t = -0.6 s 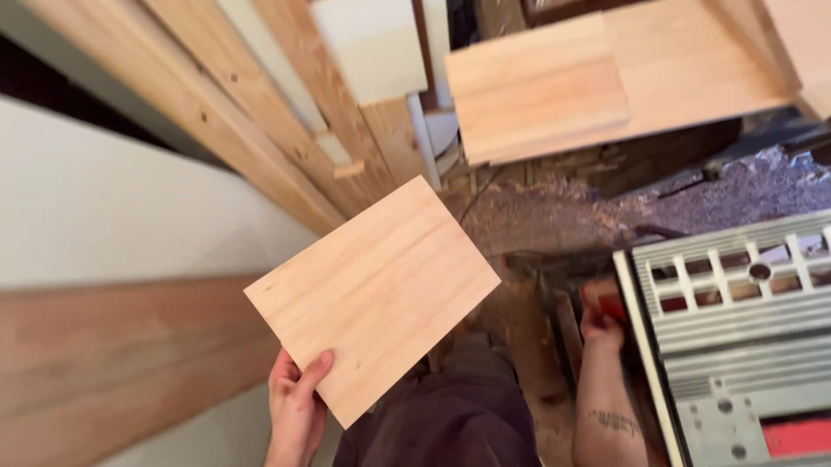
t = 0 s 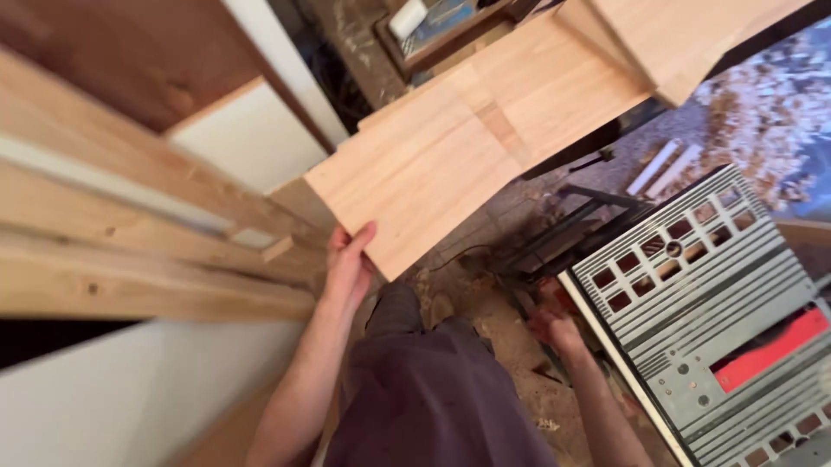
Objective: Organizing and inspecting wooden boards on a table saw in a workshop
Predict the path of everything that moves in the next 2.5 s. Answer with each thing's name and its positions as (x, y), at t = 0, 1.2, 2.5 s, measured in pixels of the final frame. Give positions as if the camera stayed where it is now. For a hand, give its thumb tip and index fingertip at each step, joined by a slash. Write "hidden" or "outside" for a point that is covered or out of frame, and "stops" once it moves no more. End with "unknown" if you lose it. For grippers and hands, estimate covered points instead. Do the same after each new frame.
small light wooden board: (413, 179) (449, 134) (481, 139)
small light wooden board: (441, 104) (434, 179) (510, 168)
left hand: (373, 226)/(362, 214) (372, 133)/(371, 137) (433, 131)/(437, 68)
right hand: (546, 316)/(543, 311) (465, 166)/(449, 174) (465, 168)/(487, 153)

